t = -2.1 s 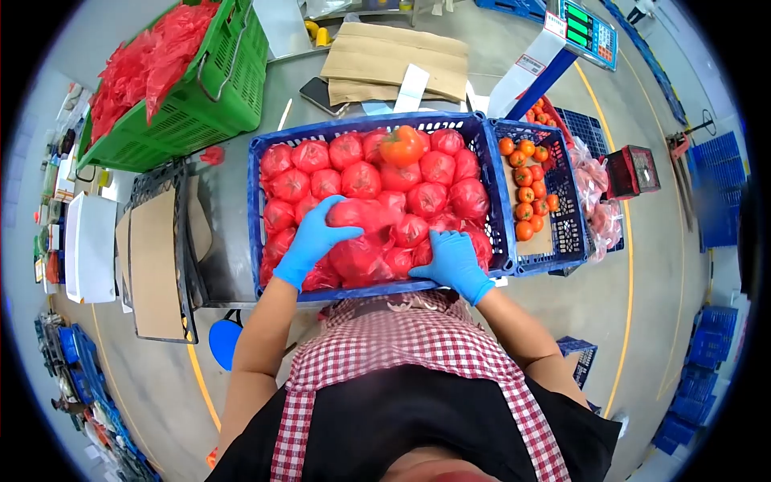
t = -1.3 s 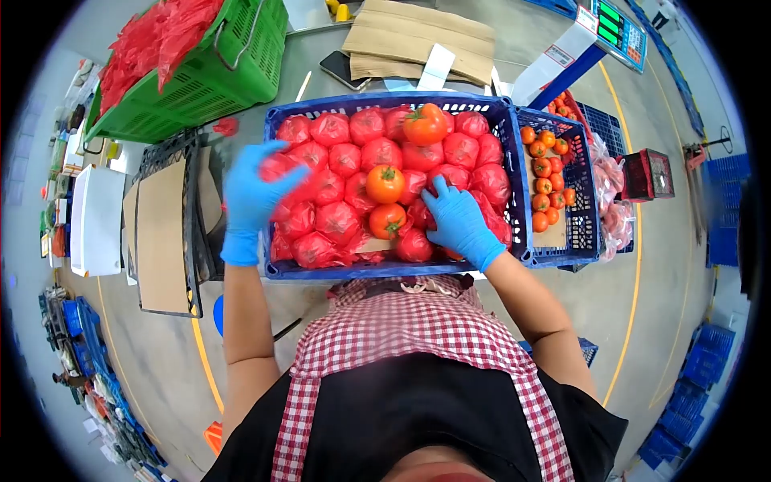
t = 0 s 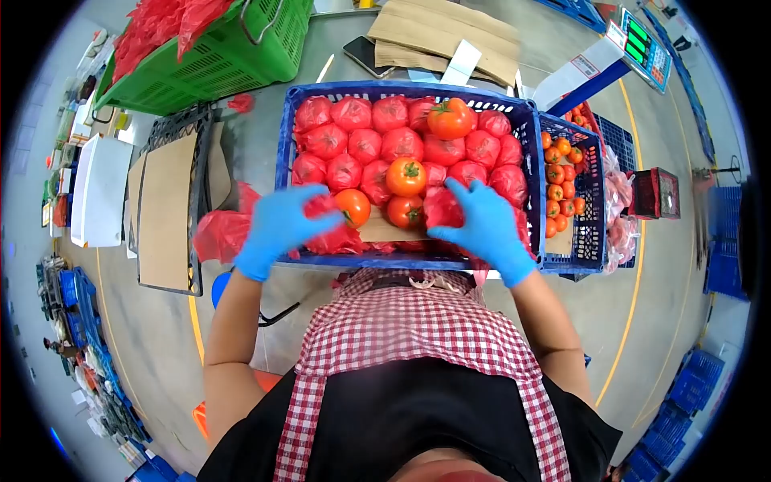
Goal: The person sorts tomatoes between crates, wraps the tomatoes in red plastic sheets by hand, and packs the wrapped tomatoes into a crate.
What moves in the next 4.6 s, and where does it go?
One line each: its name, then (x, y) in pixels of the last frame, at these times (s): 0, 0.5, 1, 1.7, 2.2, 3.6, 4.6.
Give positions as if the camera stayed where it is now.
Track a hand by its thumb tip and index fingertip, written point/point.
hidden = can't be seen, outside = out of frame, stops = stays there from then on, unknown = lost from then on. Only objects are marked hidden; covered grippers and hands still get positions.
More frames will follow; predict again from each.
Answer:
orange-red tomato: (406, 176) (406, 176) (406, 176) (406, 176) (406, 176) (527, 211) hidden
red tomato: (406, 211) (406, 211) (406, 211) (406, 211) (406, 211) hidden (423, 211)
red tomato: (351, 207) (351, 207) (351, 207) (351, 207) (351, 207) (454, 203) hidden
bunch of red plastic sheets: (235, 229) (254, 223) (305, 159) (248, 149) hidden hidden hidden
red plastic sheet: (448, 207) (513, 178) (309, 132) hidden hidden hidden hidden
left hand: (329, 217)/(323, 189) (331, 212)/(328, 205) (294, 126)/(304, 103) (257, 158)/(270, 130) unknown
right hand: (446, 224)/(455, 182) (545, 157)/(549, 153) (279, 189)/(290, 130) (257, 161)/(251, 132) (335, 143)/(340, 114) (570, 210)/(516, 189) (575, 177)/(573, 169)

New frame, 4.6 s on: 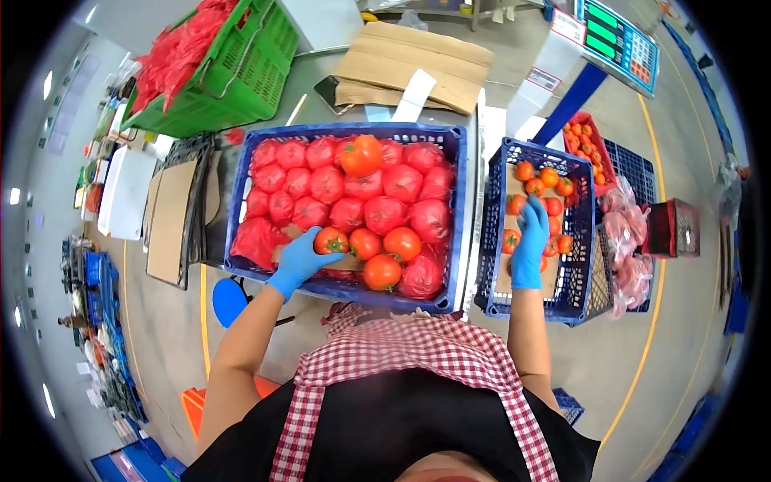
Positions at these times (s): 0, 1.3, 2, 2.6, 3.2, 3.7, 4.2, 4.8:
large orange-red tomato: (360, 155) (555, 236) hidden hidden hidden hidden hidden hidden
red tomato: (331, 242) (533, 250) hidden hidden hidden hidden hidden hidden
red tomato: hidden hidden hidden (309, 248) (309, 248) (309, 248) (316, 247) (65, 209)
red plastic sheet: hidden hidden (381, 213) (345, 202) (347, 199) (359, 159) (261, 238) (108, 181)
left hand: (339, 254)/(322, 236) (422, 193)/(416, 163) (381, 229)/(389, 197) (332, 182)/(343, 176) (354, 216)/(363, 182) (345, 141)/(349, 136) (314, 255)/(317, 236) (90, 173)/(102, 164)
right hand: (521, 210)/(523, 201) (573, 246)/(553, 226) (437, 206)/(436, 186) (425, 192)/(424, 182) (376, 215)/(376, 191) (413, 164)/(418, 165) (392, 197)/(405, 191) (402, 191)/(410, 192)

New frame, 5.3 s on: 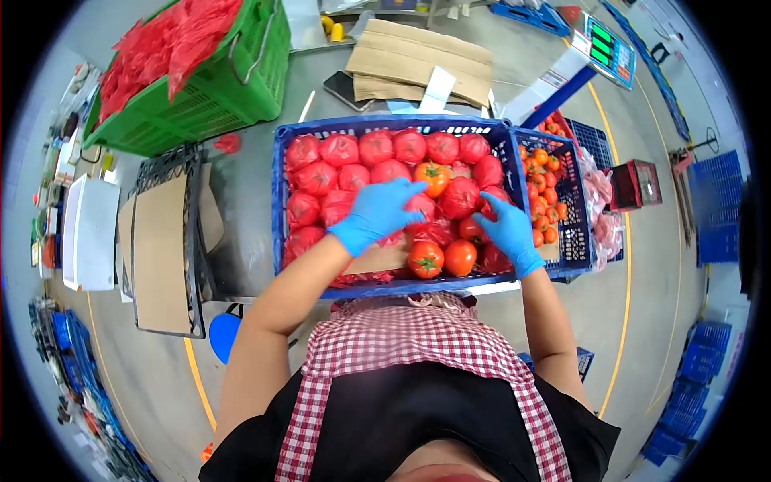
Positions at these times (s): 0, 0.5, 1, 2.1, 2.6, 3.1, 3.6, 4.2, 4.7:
bunch of red plastic sheets: hidden (364, 225) (363, 222) (353, 180) (341, 185) (344, 216) (325, 230) (290, 244) (383, 220)
red plastic sheet: hidden (492, 200) (463, 197) (543, 232) (546, 176) (550, 177) (550, 167) (546, 179) (482, 202)
left hand: (416, 217)/(421, 185) (420, 241)/(428, 228) (383, 228)/(374, 185) (371, 148)/(361, 123) (395, 209)/(407, 183) (385, 218)/(391, 204) (291, 195)/(299, 178) (244, 229)/(250, 209) (357, 189)/(379, 174)
right hand: (479, 216)/(489, 190) (453, 189)/(450, 172) (451, 197)/(459, 162) (492, 249)/(484, 242) (483, 173)/(488, 161) (483, 182)/(486, 161) (488, 156)/(489, 154) (476, 184)/(477, 173) (475, 160)/(477, 145)

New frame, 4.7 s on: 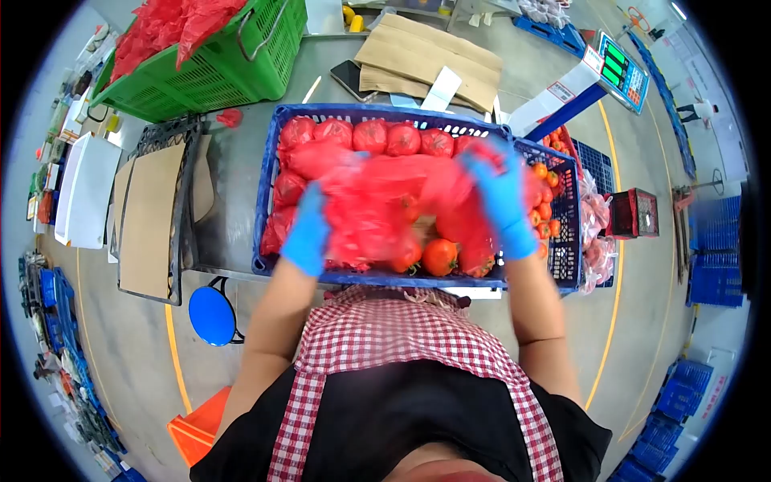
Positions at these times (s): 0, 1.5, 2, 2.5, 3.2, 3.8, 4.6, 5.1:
red tomato: (406, 253) (406, 253) (406, 253) (406, 253) (406, 253) (406, 253) (538, 258) hidden
red tomato: (404, 208) (404, 208) (404, 208) (404, 208) (420, 203) (424, 199) (567, 253) hidden
large orange-red tomato: (367, 195) (367, 195) (367, 195) (380, 208) (399, 228) (398, 223) hidden hidden
red tomato: (455, 225) (455, 225) (446, 221) (506, 217) (532, 215) (533, 221) (558, 234) hidden
left hand: (338, 171)/(363, 160) (258, 18)/(268, 19) (376, 204)/(376, 161) (413, 234)/(436, 200) (436, 225)/(439, 183) (436, 200)/(439, 194) (535, 224)/(528, 189) (453, 276)/(444, 235)
right hand: (461, 156)/(466, 141) (465, 232)/(486, 209) (437, 231)/(453, 204) (538, 212)/(499, 200) (556, 221)/(521, 202) (559, 222)/(519, 207) (583, 262)/(566, 238) (556, 262)/(546, 257)

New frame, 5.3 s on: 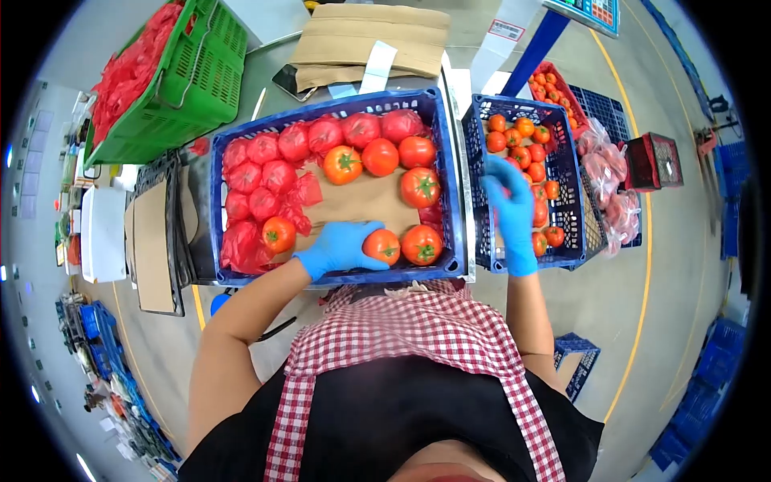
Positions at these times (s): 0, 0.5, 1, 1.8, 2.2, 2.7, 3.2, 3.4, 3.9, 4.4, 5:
red tomato: (381, 247) (375, 235) (358, 246) (541, 228) hidden hidden hidden hidden hidden hidden hidden
red tomato: (422, 245) (422, 245) (422, 245) (422, 245) (426, 240) (402, 217) (394, 225) (396, 225) (334, 250) (314, 240) (466, 203)
red tomato: (419, 187) (403, 180) (476, 173) (561, 224) hidden hidden hidden hidden hidden hidden hidden
red tomato: (379, 157) (379, 157) (379, 157) (379, 157) (379, 157) (379, 157) (379, 157) (379, 157) (379, 157) (377, 156) (510, 195)
left hand: (385, 268)/(383, 231) (374, 255)/(370, 214) (347, 181)/(392, 194) (437, 241)/(430, 204) (431, 251)/(432, 216) (377, 202)/(399, 200) (388, 228)/(385, 204) (387, 232)/(384, 203) (299, 220)/(353, 221) (277, 213)/(328, 210) (465, 246)/(466, 172)
right hand: (490, 181)/(490, 159) (404, 207)/(390, 164) (508, 185)/(454, 160) (573, 235)/(553, 213) (555, 228)/(548, 223) (399, 244)/(409, 180) (391, 253)/(397, 188) unknown

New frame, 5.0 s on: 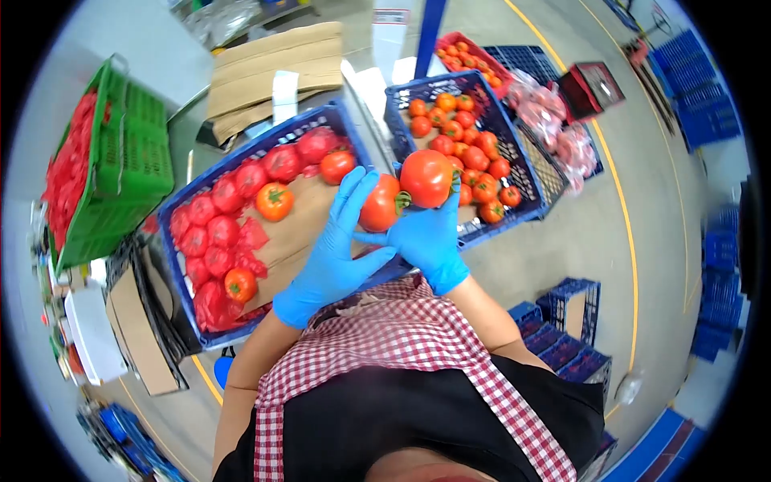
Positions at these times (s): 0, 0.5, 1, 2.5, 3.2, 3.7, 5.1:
red tomato: (378, 202) (473, 213) hidden hidden hidden hidden hidden
orange tomato with yellow top: (275, 201) (280, 197) (276, 221) hidden hidden hidden hidden
red tomato: (240, 284) (240, 284) (240, 284) (260, 274) (277, 284) stops
red tomato: hidden hidden (311, 150) (311, 150) (311, 150) (299, 161) (287, 163)
red tomato: hidden hidden (268, 169) (268, 169) (263, 229) (261, 261) (261, 261)
red tomato: hidden hidden (237, 186) (237, 186) (266, 232) (259, 267) hidden
bunch of red plastic sheets: hidden hidden hidden (245, 187) (233, 211) (231, 229) (252, 287)
left hand: (388, 245)/(362, 174) (302, 202)/(267, 178) (238, 210)/(280, 202) (274, 282)/(261, 258) (286, 243)/(272, 214) (234, 206)/(214, 191) (244, 278)/(245, 267)
right hand: (463, 178)/(400, 163) (487, 202)/(477, 199) (332, 176)/(314, 174) (445, 158)/(446, 145) (293, 225)/(279, 216) (294, 169)/(298, 141) (241, 223)/(239, 217)

